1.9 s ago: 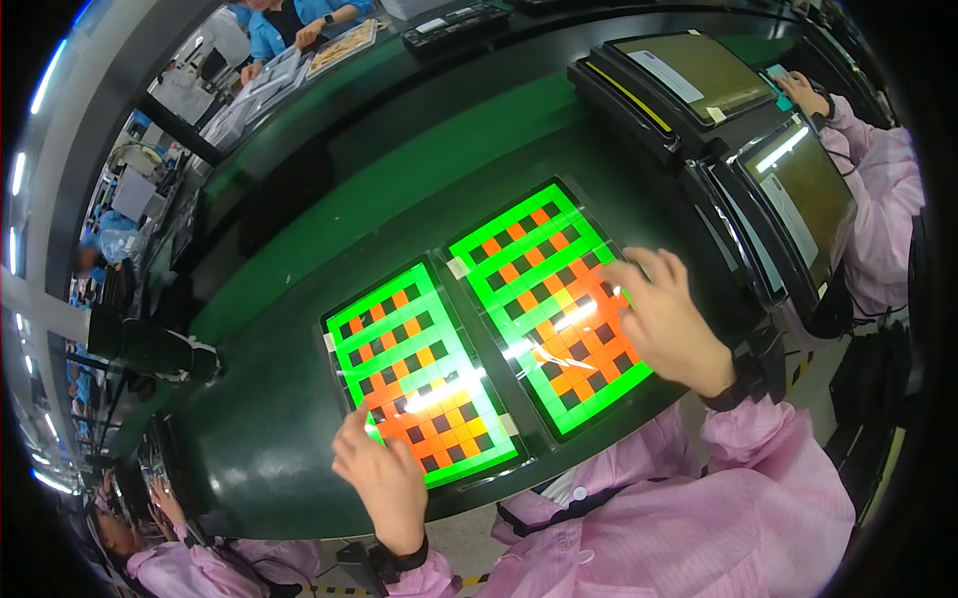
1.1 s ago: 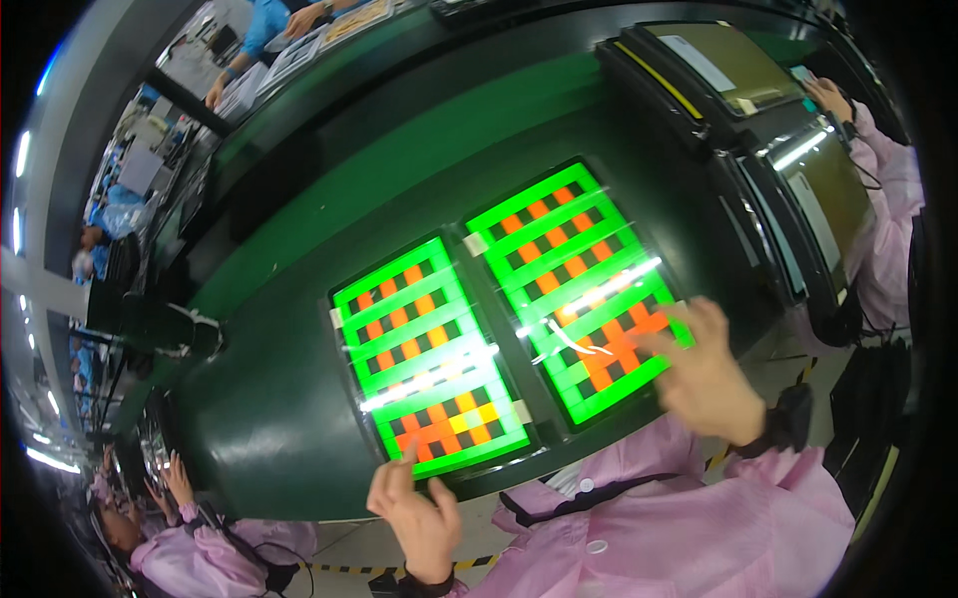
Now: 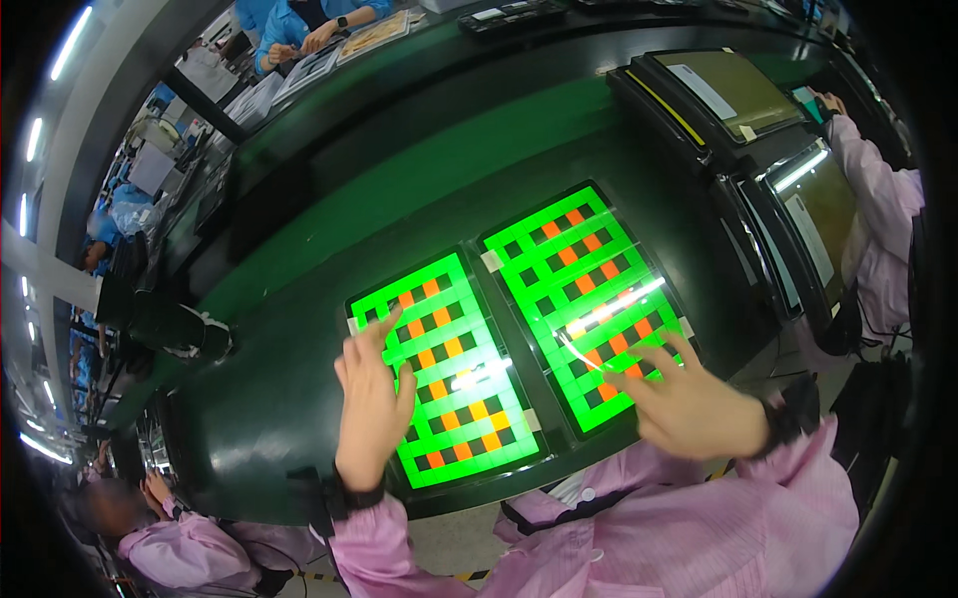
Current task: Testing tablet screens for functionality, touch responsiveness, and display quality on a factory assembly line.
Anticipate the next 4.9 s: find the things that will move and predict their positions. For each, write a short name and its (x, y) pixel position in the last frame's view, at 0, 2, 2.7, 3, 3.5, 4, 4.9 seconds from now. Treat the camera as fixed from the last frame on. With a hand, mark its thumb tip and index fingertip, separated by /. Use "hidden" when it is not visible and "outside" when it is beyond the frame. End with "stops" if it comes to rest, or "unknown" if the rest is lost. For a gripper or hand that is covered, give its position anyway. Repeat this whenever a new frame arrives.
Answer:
black tray with two tablets: (512, 341) (512, 341) (512, 338) (511, 332) (262, 426) stops
left hand: (400, 371)/(391, 319) (482, 473)/(477, 425) (452, 501)/(426, 475) (489, 492)/(454, 473) (469, 456)/(420, 469) (362, 492)/(328, 502) (722, 384)/(734, 351)
right hand: (643, 420)/(618, 378) (650, 420)/(625, 393) (701, 312)/(689, 269) (688, 302)/(668, 263) (545, 353)/(518, 318) (698, 319)/(680, 290) (862, 254)/(850, 247)

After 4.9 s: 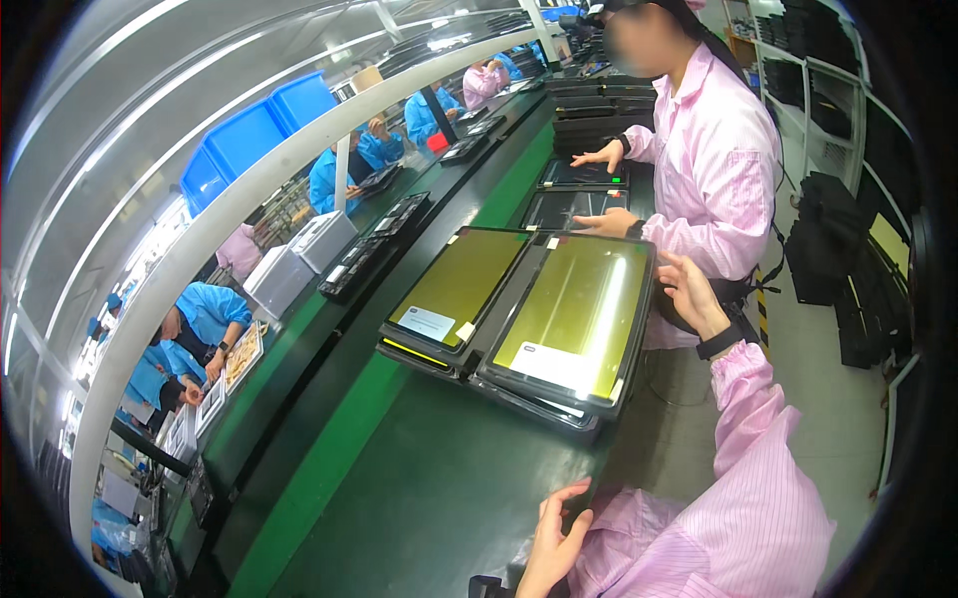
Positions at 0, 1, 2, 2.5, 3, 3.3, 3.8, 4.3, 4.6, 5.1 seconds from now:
black tray with two tablets: (516, 306) (419, 559) (402, 574) stops
left hand: (590, 513)/(581, 485) outside outside/(336, 578) outside outside/(341, 574) outside outside outside outside outside
right hand: (669, 256)/(655, 265) (562, 548)/(515, 502) (433, 483)/(411, 472) (531, 576)/(490, 581) (528, 565)/(480, 566) (529, 566)/(484, 568) (516, 562)/(475, 568) (433, 509)/(404, 502) (434, 503)/(406, 496) (500, 485)/(477, 471)

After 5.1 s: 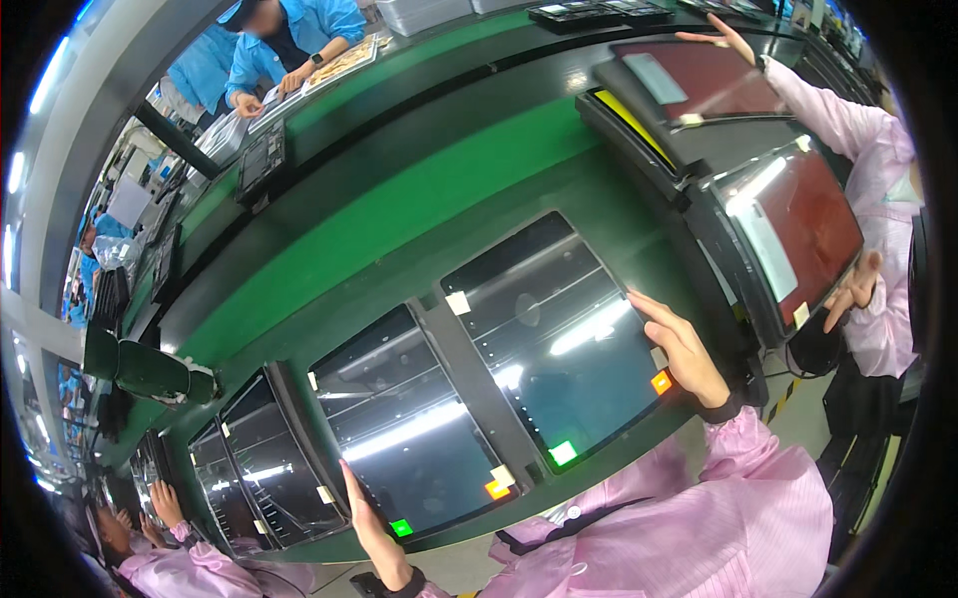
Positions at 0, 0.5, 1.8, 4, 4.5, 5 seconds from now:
left hand: (357, 494)/(345, 460) (364, 493)/(349, 456) (348, 364)/(338, 331) unknown
right hand: (650, 333)/(629, 299) (648, 327)/(624, 301) (768, 256)/(747, 217) (814, 322)/(802, 292) (772, 136)/(749, 110) (739, 113)/(710, 91)

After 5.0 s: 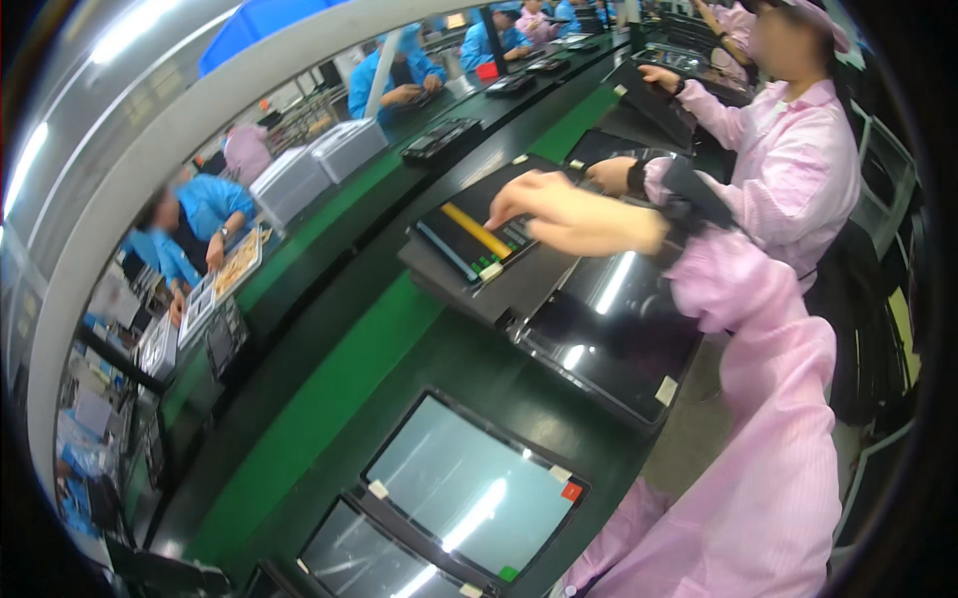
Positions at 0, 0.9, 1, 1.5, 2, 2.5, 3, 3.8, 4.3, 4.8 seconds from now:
left hand: outside outside outside outside (437, 591)/(432, 577) outside outside/(309, 594) outside/(313, 578) outside outside/(332, 596)
right hand: (535, 227)/(501, 224) (569, 528)/(561, 528) (552, 520)/(544, 520) (541, 432)/(542, 434) (548, 454)/(546, 450) (558, 539)/(539, 532) (485, 426)/(472, 389) (484, 426)/(469, 407) (508, 492)/(464, 471) (483, 496)/(450, 482)

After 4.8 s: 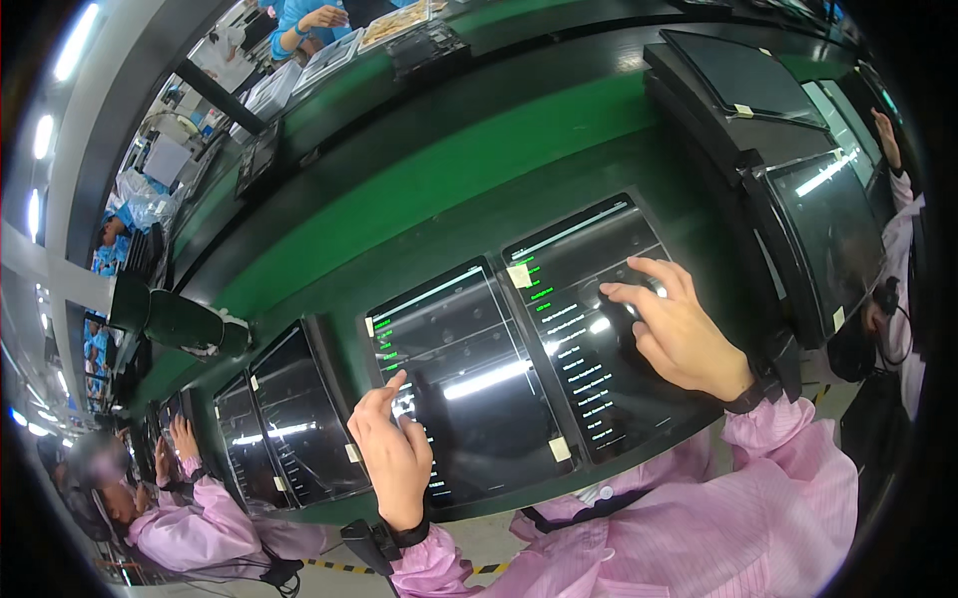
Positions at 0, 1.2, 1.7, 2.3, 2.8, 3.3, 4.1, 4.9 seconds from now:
left hand: (402, 425)/(389, 390) (389, 385)/(378, 351) (473, 475)/(468, 444) (388, 404)/(364, 368) (378, 363)/(362, 326) (449, 440)/(439, 404) (541, 511)/(534, 464) (426, 409)/(411, 362)
right hand: (641, 330)/(620, 295) (572, 304)/(551, 275) (667, 378)/(633, 339) (610, 318)/(583, 285) (554, 286)/(534, 262) (625, 344)/(603, 313) (697, 393)/(673, 353) (700, 306)/(677, 252)

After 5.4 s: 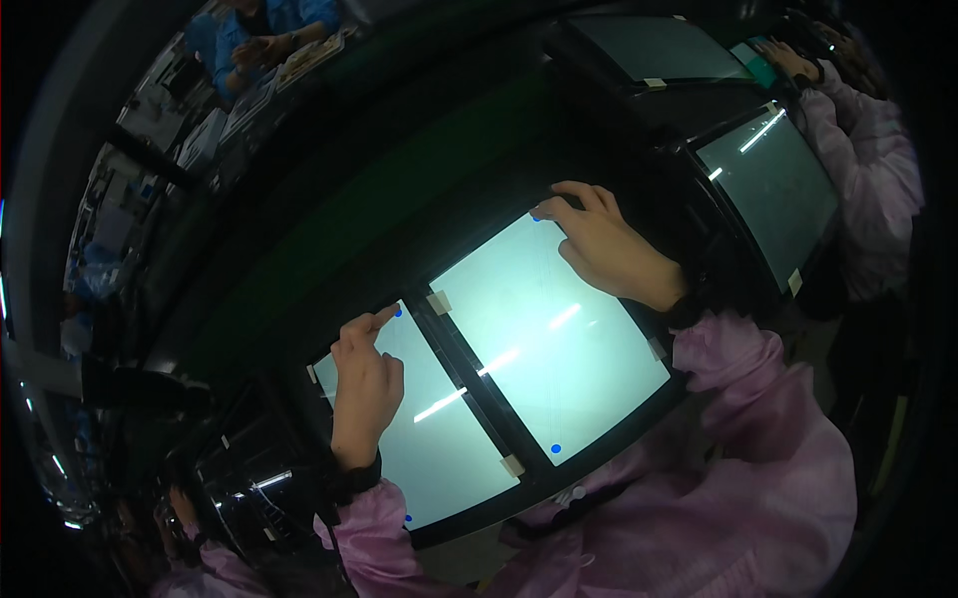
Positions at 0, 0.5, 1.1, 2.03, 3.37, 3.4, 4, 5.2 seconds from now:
left hand: (380, 359)/(374, 320) (394, 454)/(388, 399) (414, 548)/(395, 505) (361, 476)/(334, 444) (338, 400)/(322, 368) (334, 403)/(317, 371) (389, 500)/(359, 464) (411, 356)/(396, 317)
right hand: (568, 241)/(550, 215) (593, 360)/(568, 330) (600, 475)/(566, 449) (602, 336)/(569, 303) (553, 245)/(540, 224) (562, 238)/(546, 214) (646, 339)/(631, 308) (472, 318)/(461, 291)

